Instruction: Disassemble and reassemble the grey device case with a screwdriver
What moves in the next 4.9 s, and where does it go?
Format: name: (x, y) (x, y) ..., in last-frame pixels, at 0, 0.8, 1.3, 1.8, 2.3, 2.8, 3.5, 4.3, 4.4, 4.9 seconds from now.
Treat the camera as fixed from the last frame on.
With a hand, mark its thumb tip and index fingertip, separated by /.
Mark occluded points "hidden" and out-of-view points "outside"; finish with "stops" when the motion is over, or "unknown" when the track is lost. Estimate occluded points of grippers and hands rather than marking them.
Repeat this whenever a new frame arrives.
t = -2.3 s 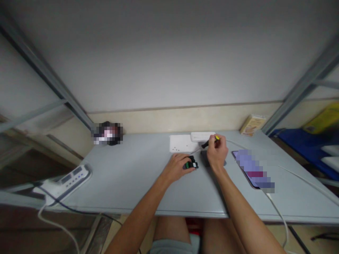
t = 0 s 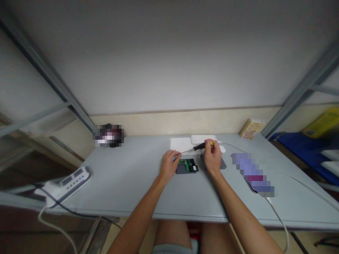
black and yellow screwdriver: (200, 147) (200, 147) (200, 147) (195, 148) (192, 149) (184, 147) (184, 146) (181, 149) stops
left hand: (180, 154)/(181, 155) (179, 155)/(182, 155) (181, 156)/(183, 157) (172, 153)/(177, 156) (177, 158)/(180, 161) stops
right hand: (208, 141)/(205, 141) (209, 141)/(205, 141) (208, 140)/(205, 139) (197, 143)/(197, 142) (195, 145)/(194, 143) (182, 144)/(183, 144) (182, 139)/(184, 139) (181, 138)/(177, 141) (180, 141)/(181, 143) (185, 139)/(183, 141)

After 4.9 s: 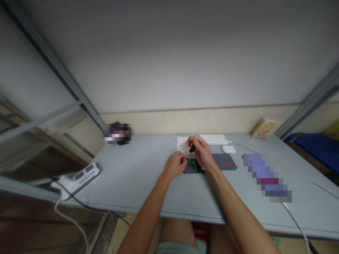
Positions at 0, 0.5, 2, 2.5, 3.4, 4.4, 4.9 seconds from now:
right hand: (194, 138)/(192, 141) (197, 137)/(193, 140) (195, 141)/(195, 142) (201, 134)/(195, 138) (201, 135)/(197, 140) (196, 140)/(196, 142) (196, 139)/(193, 140)

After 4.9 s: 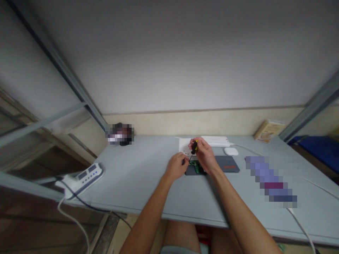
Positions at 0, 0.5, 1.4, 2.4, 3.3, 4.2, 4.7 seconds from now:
black and yellow screwdriver: (194, 150) (195, 149) (198, 150) (197, 150) (195, 150) (195, 150) (234, 144)
right hand: (199, 140)/(195, 141) (201, 138)/(195, 139) (201, 139)/(197, 141) (197, 141)/(197, 143) (197, 141)/(196, 142) (198, 139)/(196, 140) (225, 137)/(229, 138)

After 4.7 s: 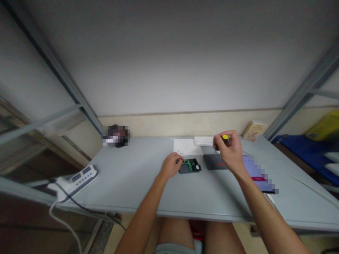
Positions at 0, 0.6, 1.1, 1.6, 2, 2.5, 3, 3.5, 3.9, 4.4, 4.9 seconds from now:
black and yellow screwdriver: (222, 143) (220, 160) (209, 163) (209, 168) (206, 169) (212, 153) (209, 148) (198, 150) stops
grey device base with green circuit board: (190, 166) (190, 165) (187, 167) (185, 167) (182, 167) (192, 169) (188, 164) stops
grey case cover with red lettering: (216, 162) (214, 161) (200, 164) (198, 168) (194, 167) (193, 166) (189, 162) (190, 158) stops
left hand: (180, 159)/(184, 161) (186, 174)/(187, 159) (184, 175)/(185, 159) (185, 175)/(185, 160) (187, 178)/(185, 158) (189, 175)/(187, 161) (182, 160)/(183, 163) (177, 154)/(179, 161) (182, 153)/(183, 151) (182, 153)/(183, 155) (182, 154)/(182, 156)
right hand: (214, 136)/(218, 137) (222, 167)/(211, 158) (206, 167)/(198, 163) (203, 173)/(198, 169) (200, 176)/(195, 172) (208, 150)/(205, 150) (220, 139)/(213, 144) (205, 144)/(202, 148) (209, 143)/(203, 147) stops

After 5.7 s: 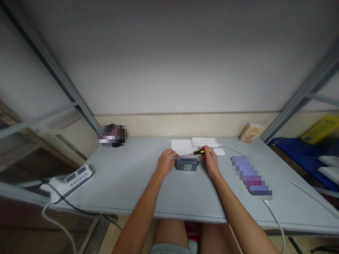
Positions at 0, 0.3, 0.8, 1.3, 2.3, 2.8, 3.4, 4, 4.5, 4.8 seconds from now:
black and yellow screwdriver: (197, 153) (197, 152) (197, 153) (196, 151) (217, 147) (217, 151) stops
left hand: (177, 157)/(180, 157) (176, 157)/(180, 158) (175, 159)/(181, 158) (176, 157)/(181, 157) (187, 162)/(188, 157) (190, 164)/(192, 159) (192, 165)/(195, 161) stops
right hand: (206, 145)/(200, 150) (206, 145)/(201, 150) (206, 145)/(201, 150) (202, 146)/(200, 146) (233, 142)/(223, 144) stops

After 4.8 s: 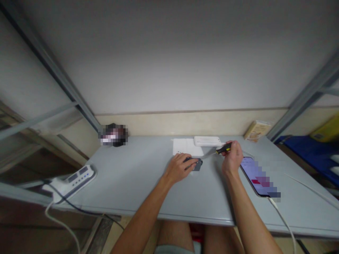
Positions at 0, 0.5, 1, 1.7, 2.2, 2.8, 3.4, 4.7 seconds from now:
black and yellow screwdriver: (221, 150) (221, 150) (221, 151) (216, 148) (207, 145) (212, 153) (213, 153) (210, 145)
right hand: (236, 141)/(227, 145) (236, 141)/(227, 145) (237, 141)/(228, 144) (223, 140)/(216, 137) (206, 137)/(206, 138) (222, 140)/(216, 145) (222, 141)/(217, 145) (220, 141)/(214, 144)

